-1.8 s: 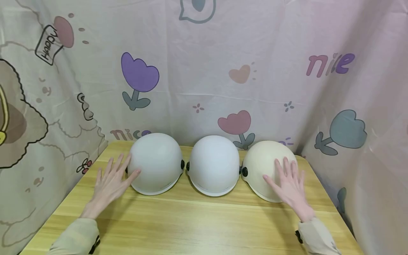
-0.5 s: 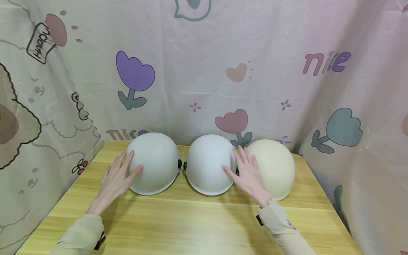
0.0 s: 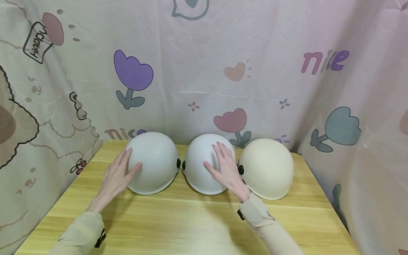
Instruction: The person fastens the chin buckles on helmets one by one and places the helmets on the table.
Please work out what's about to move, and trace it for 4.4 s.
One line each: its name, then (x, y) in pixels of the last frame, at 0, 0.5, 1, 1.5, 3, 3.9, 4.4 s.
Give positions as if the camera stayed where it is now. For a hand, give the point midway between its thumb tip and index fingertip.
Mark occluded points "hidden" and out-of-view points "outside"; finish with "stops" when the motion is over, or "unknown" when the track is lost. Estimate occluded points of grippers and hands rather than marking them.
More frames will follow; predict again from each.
white helmet with chin strap: (152, 163) (152, 163) (152, 163) (152, 163) (150, 163) (147, 166) (143, 165)
left hand: (128, 156) (128, 154) (126, 154) (127, 154) (122, 154) (112, 154) (110, 151)
right hand: (204, 155) (187, 154) (173, 157) (166, 155) (158, 155) stops

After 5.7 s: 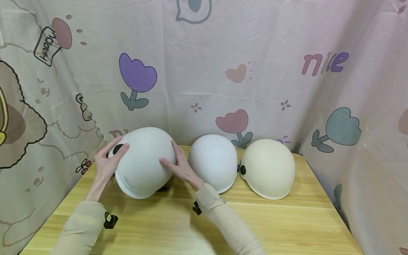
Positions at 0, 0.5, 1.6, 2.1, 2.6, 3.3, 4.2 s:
left hand: (117, 141) (125, 139) (134, 140) (139, 140) (138, 140) (135, 143) (128, 152)
right hand: (161, 148) (159, 151) (155, 149) (154, 148) (145, 148) (155, 151) (163, 163)

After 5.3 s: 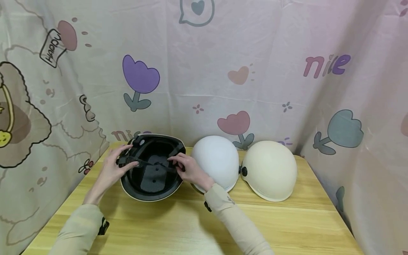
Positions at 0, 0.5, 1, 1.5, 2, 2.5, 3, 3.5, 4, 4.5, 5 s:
left hand: (128, 155) (130, 158) (130, 159) (129, 160) (129, 161) (129, 161) (129, 160) (130, 161) stops
right hand: (167, 164) (164, 160) (157, 161) (150, 163) (154, 165) (155, 161) (160, 152) (159, 158) (158, 159) (159, 161) (159, 156)

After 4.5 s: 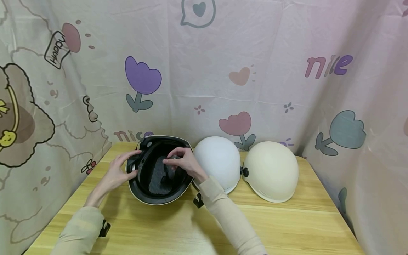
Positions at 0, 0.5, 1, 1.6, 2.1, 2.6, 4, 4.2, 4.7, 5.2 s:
left hand: (133, 163) (133, 163) (133, 163) (134, 163) (133, 163) (133, 163) (132, 161) (132, 162) (129, 158) (122, 157)

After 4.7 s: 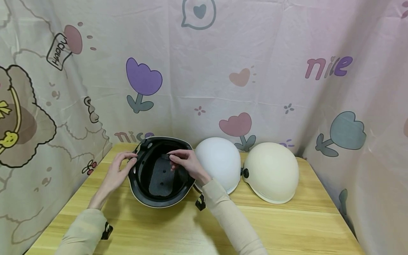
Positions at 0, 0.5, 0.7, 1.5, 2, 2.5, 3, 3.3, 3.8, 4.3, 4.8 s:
left hand: (130, 159) (123, 158) (124, 158) (124, 157) (118, 156) (112, 152) (108, 149) (113, 145) (137, 159) (148, 161) (152, 171)

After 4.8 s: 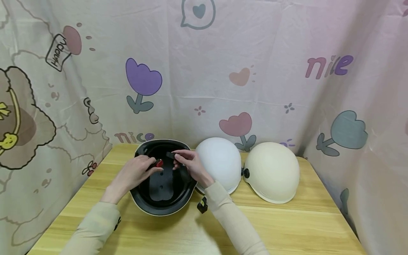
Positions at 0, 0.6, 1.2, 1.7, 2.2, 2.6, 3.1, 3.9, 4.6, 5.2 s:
white helmet with chin strap: (163, 177) (161, 178) (160, 178) (161, 177) (160, 178) (159, 178) (158, 176) (156, 173) (154, 171) (153, 171)
left hand: (152, 171) (152, 161) (151, 165) (154, 168) (153, 168) (150, 165) (141, 163) (135, 162) (127, 161) (119, 158)
right hand: (169, 156) (167, 154) (166, 157) (163, 164) (162, 165) (160, 162) (168, 153) (170, 160) (171, 167) (171, 173)

